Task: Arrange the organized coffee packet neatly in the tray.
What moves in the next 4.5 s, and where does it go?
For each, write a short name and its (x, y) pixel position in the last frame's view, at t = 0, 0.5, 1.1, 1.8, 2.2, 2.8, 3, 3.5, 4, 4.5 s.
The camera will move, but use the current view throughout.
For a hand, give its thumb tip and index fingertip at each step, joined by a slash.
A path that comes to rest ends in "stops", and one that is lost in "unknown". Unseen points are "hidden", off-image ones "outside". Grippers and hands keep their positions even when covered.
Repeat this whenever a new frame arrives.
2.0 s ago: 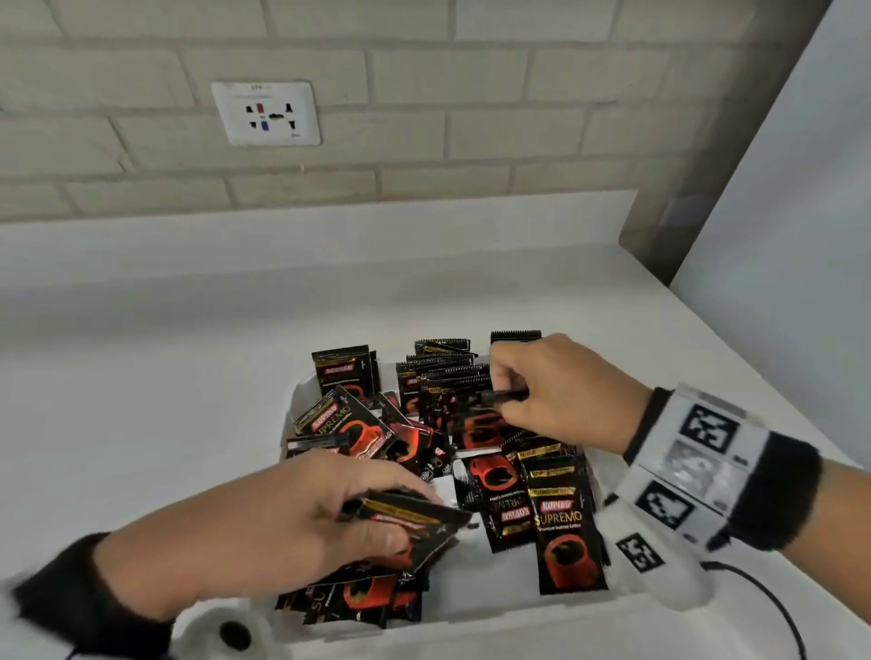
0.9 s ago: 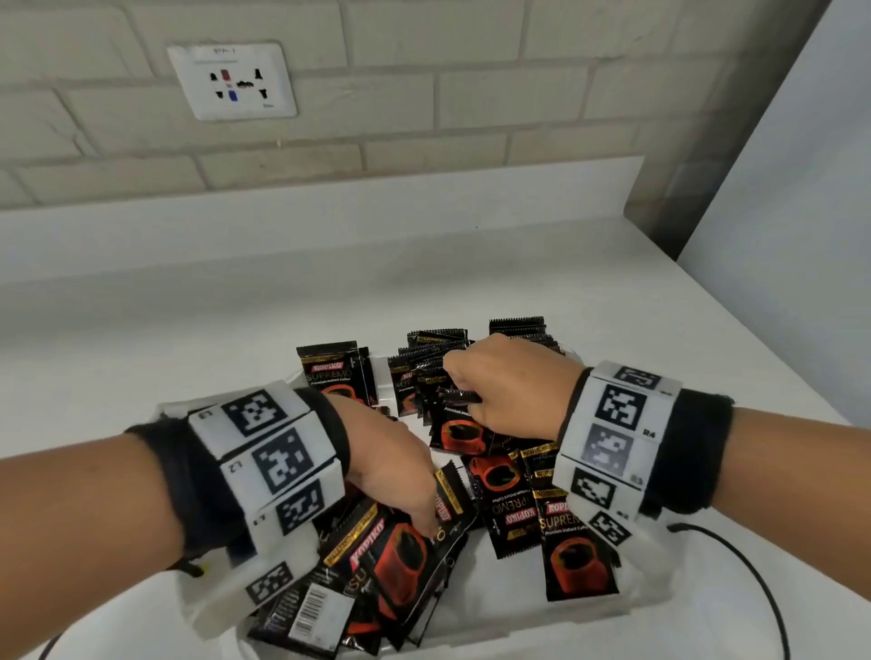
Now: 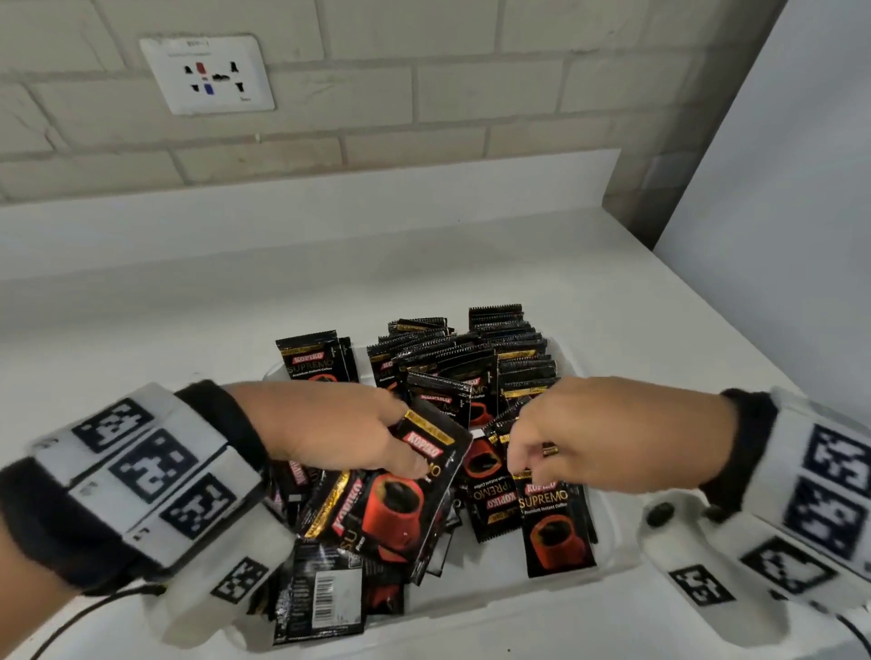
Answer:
bunch of black coffee packets: (401, 493) (456, 404) (431, 393) (402, 374) (415, 353) (415, 360) (422, 372) (435, 387) (548, 345) (429, 449)
left hand: (436, 464)/(424, 472) (469, 380)/(470, 379) (435, 390)/(439, 366) (391, 358)/(410, 345) (397, 337)/(419, 351) (441, 380)/(426, 330) (434, 383)/(432, 342) (414, 371)/(414, 340) (347, 400)/(360, 398) (440, 444)/(429, 447)
right hand: (511, 459)/(488, 463) (459, 406)/(491, 345) (557, 338)/(566, 286) (488, 411)/(497, 405) (443, 391)/(433, 387) (444, 382)/(431, 359) (448, 385)/(441, 366) (449, 395)/(426, 378) (576, 330)/(544, 309) (421, 428)/(401, 418)

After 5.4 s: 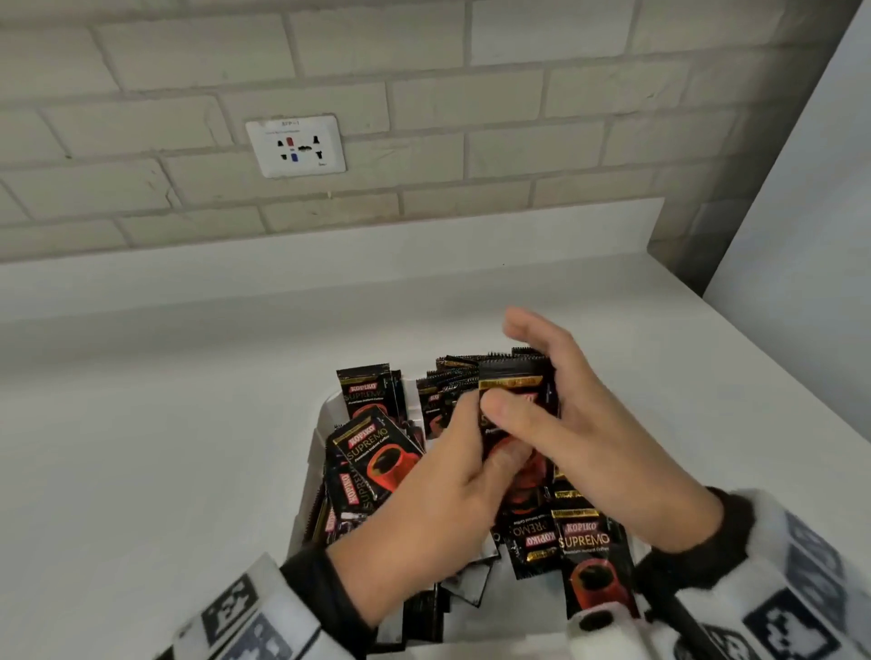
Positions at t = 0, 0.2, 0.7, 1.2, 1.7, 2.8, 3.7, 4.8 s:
bunch of black coffee packets: (516, 429) (508, 446) (418, 321) (376, 367) (369, 386) (371, 403) stops
row of upright black coffee packets: (449, 388) (449, 388) (449, 388) (449, 388) (449, 388) (449, 388) (449, 388) (477, 395)
left hand: (522, 428)/(532, 401) (508, 450)/(524, 411) (373, 405)/(378, 391) (416, 448)/(399, 429) (415, 483)/(406, 445) (392, 502)/(400, 432) (400, 466)/(393, 449) (487, 420)/(447, 344)
right hand: (484, 401)/(491, 308) (481, 430)/(443, 365) (418, 305)/(401, 278) (369, 345)/(349, 329) (353, 347)/(343, 346) (420, 548)/(396, 488) (459, 450)/(441, 446) (505, 393)/(514, 391)

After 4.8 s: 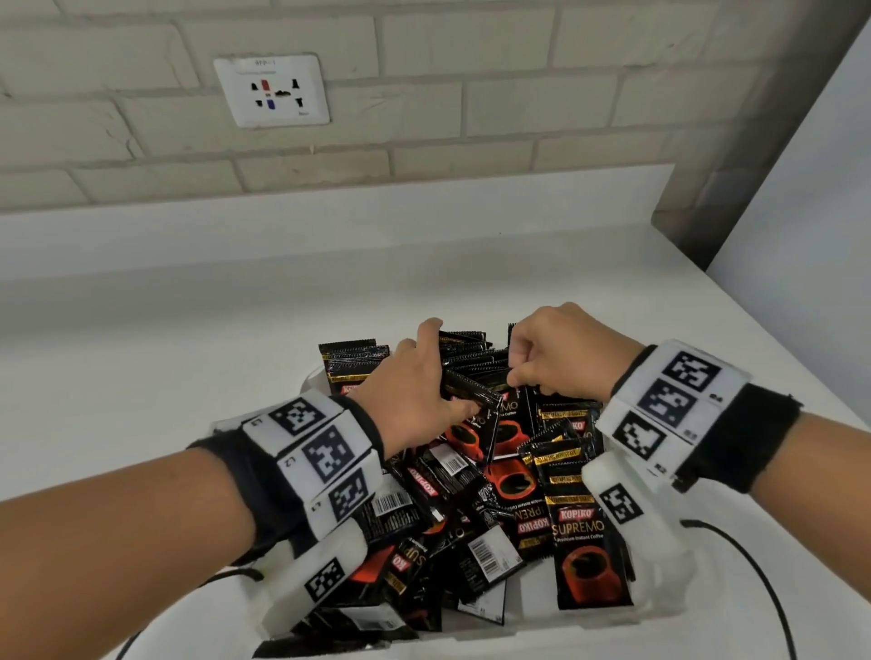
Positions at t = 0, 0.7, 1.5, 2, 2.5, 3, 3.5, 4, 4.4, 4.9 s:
left hand: (481, 401)/(439, 319) (462, 391)/(423, 307) (446, 393)/(414, 308) (449, 394)/(416, 309) (451, 395)/(410, 317) (446, 394)/(403, 321) (451, 393)/(405, 324) (451, 397)/(403, 324) (453, 393)/(395, 328) (461, 406)/(449, 368)
right hand: (501, 373)/(510, 370) (519, 353)/(509, 335) (491, 405)/(479, 394) (499, 406)/(478, 400) (499, 355)/(491, 337) (473, 350)/(474, 358) (513, 356)/(514, 345) (489, 365)/(503, 363) (478, 336)/(482, 316) (464, 293)/(457, 337)

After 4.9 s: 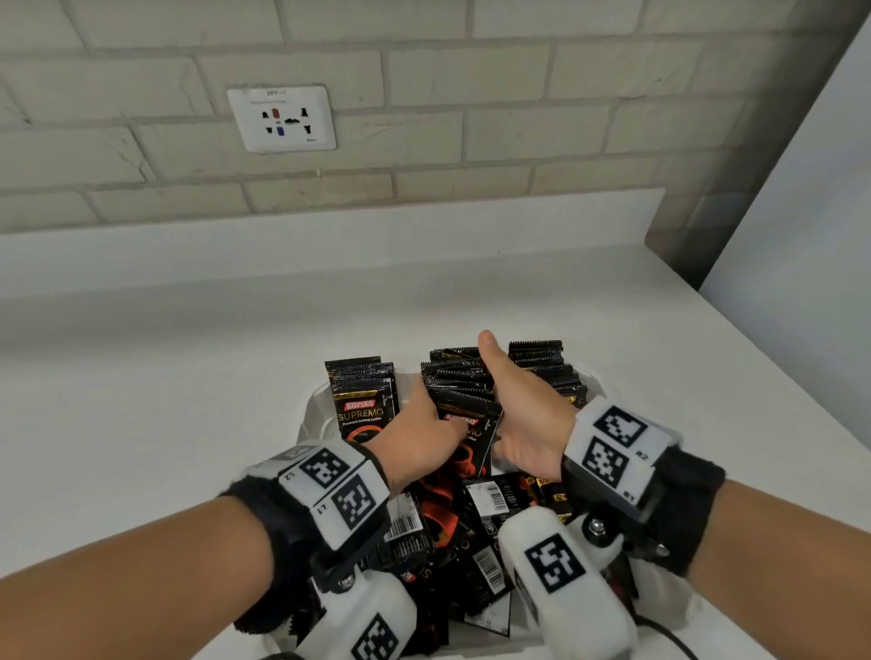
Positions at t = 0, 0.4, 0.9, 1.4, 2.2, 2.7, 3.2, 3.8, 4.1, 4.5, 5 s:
handful of black coffee packets: hidden hidden (380, 545) (392, 534) (366, 553) (353, 534) (345, 433) (445, 407) (462, 420) (424, 412) (352, 400)
row of upright black coffee packets: (461, 395) (464, 396) (459, 401) (457, 409) (458, 410) (458, 414) (451, 407) stops
single black coffee packet: hidden hidden hidden hidden (320, 634) (286, 635) outside stops
left hand: (464, 423)/(452, 385) (425, 412)/(415, 353) (436, 527)/(436, 442) (413, 501)/(411, 492) (390, 525)/(388, 476) (373, 495)/(376, 437) (330, 442)/(345, 360) (453, 417)/(427, 374) (481, 448)/(432, 380) (469, 422)/(432, 371) (380, 383)/(326, 335)
right hand: (468, 313)/(460, 354) (498, 319)/(502, 329) (482, 461)/(457, 456) (488, 423)/(456, 426) (483, 439)/(464, 434) (473, 437)/(456, 430) (480, 416)/(454, 349) (447, 353)/(428, 355) (476, 394)/(487, 356) (423, 385)/(425, 333) (380, 481)/(392, 382)

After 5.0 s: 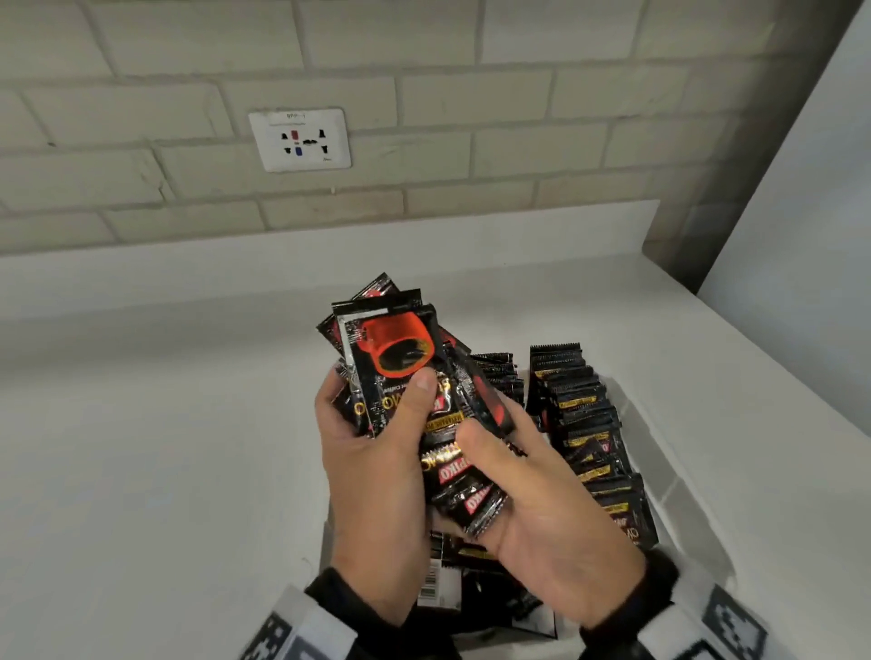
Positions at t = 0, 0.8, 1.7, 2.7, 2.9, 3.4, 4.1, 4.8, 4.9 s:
handful of black coffee packets: (415, 395) (508, 415) (522, 525) (524, 480) (473, 447) (433, 429) (440, 403) (417, 418) (412, 416)
small stack of black coffee packets: hidden hidden hidden hidden hidden hidden (473, 407) (474, 457) (476, 463)
left hand: (437, 379)/(376, 337) (421, 354)/(428, 336) (512, 477)/(542, 462) (551, 504)/(558, 484) (506, 468)/(512, 447) (462, 440)/(465, 430) (472, 407)/(491, 399) (472, 450)/(481, 429) (458, 428)/(472, 408)
right hand: (463, 462)/(439, 380) (513, 415)/(510, 361) (517, 520)/(408, 389) (529, 300)/(464, 339) (553, 371)/(514, 351) (521, 435)/(515, 413) (479, 334)/(462, 345) (446, 461)/(436, 394) (444, 465)/(459, 414)

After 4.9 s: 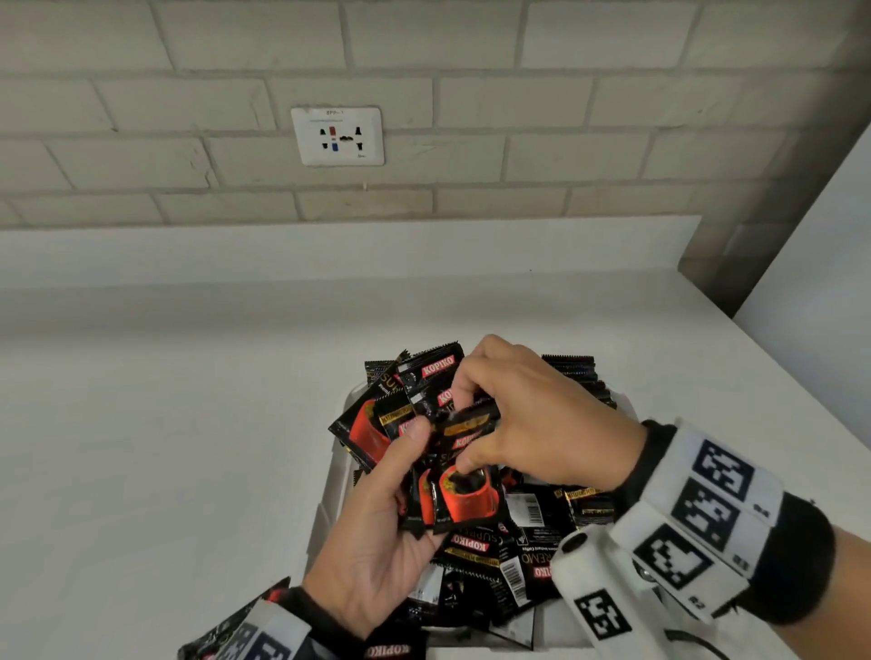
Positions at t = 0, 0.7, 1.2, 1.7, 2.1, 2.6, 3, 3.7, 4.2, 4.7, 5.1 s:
handful of black coffee packets: (406, 411) (202, 374) (217, 382) (304, 380) (384, 391) (396, 394) (404, 390) (413, 403) (411, 393) (393, 369) (387, 361)
small stack of black coffee packets: (465, 465) (454, 333) (388, 424) (398, 421) hidden hidden hidden hidden hidden hidden hidden
left hand: (444, 427)/(468, 411) (223, 372)/(243, 357) (250, 373)/(277, 372) (338, 390)/(344, 368) (409, 403)/(419, 383) (400, 400)/(402, 389) (428, 408)/(428, 390) (437, 423)/(434, 399) (439, 411)/(437, 386) (432, 385)/(441, 356) (442, 386)/(441, 358)
right hand: (434, 464)/(452, 415) (452, 325)/(447, 310) (377, 387)/(400, 389) (362, 364)/(390, 356) (417, 403)/(427, 377) (458, 392)/(462, 397) (468, 355)/(468, 364) (468, 385)/(457, 374) (484, 382)/(464, 380) (478, 332)/(490, 309) (449, 367)/(416, 337)

